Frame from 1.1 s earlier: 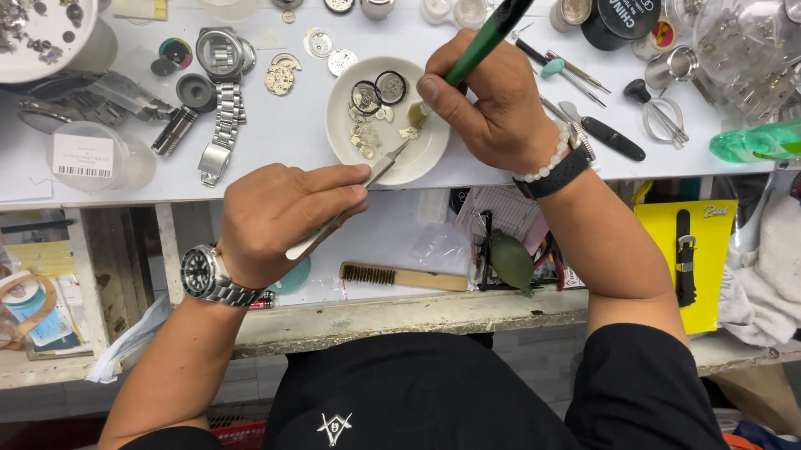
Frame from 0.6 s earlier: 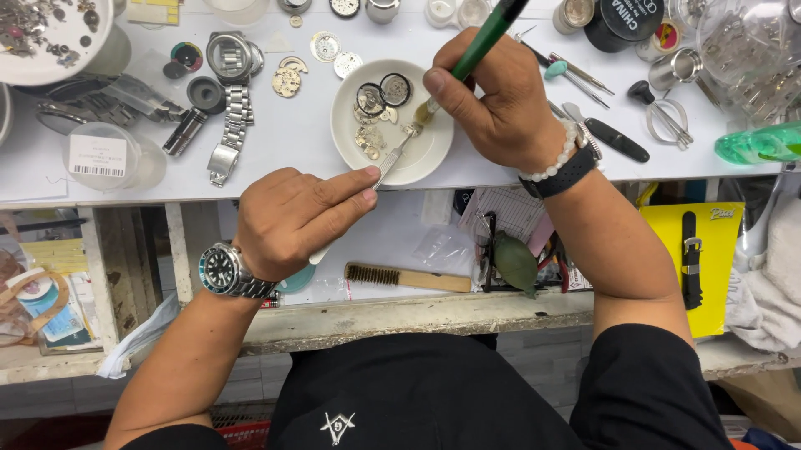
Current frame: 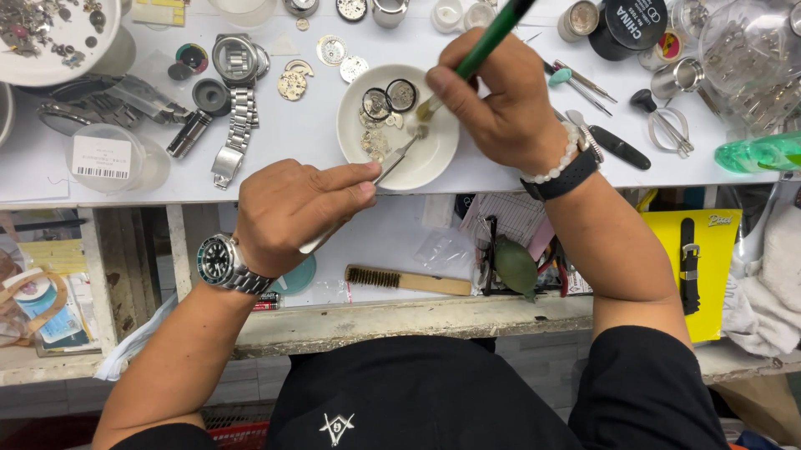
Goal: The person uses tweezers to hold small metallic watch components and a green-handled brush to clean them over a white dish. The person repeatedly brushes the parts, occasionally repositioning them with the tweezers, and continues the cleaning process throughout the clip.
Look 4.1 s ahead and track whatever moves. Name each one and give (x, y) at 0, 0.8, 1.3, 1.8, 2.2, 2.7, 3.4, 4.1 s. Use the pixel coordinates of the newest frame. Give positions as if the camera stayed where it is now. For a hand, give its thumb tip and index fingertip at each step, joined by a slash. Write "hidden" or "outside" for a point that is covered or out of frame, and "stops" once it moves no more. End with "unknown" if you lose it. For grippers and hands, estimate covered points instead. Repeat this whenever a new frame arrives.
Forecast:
green-handled brush: (479, 51) (488, 60) (494, 57) (476, 69) (475, 57) (467, 62) (464, 65) (478, 74)
right hand: (432, 71)/(441, 78) (443, 77)/(447, 81) (443, 76)/(450, 81) (424, 100)/(425, 104) (423, 80)/(428, 94) (413, 105)/(418, 105) (417, 102)/(417, 108) (430, 85)/(430, 93)

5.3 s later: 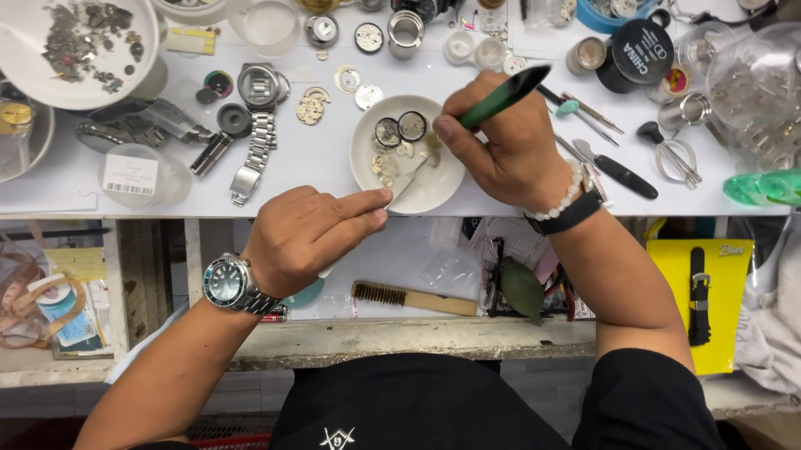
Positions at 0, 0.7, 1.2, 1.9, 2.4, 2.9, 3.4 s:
green-handled brush: (487, 108) (481, 102) (501, 105) (552, 96) (576, 123) (536, 179) (515, 170)
metal tweezers: (377, 215) (375, 214) (372, 221) (369, 226) (361, 243) (298, 245) (275, 234)
left hand: (369, 213)/(379, 213) (368, 216)/(385, 208) (373, 222)/(375, 215) (369, 225)/(374, 220) (355, 246)/(369, 235) (315, 251)/(296, 238) (280, 238)/(274, 222)
right hand: (441, 118)/(441, 124) (442, 123)/(443, 121) (452, 122)/(457, 132) (491, 108)/(491, 112) (530, 112)/(518, 110) (529, 180)/(532, 158) (538, 190)/(544, 169)

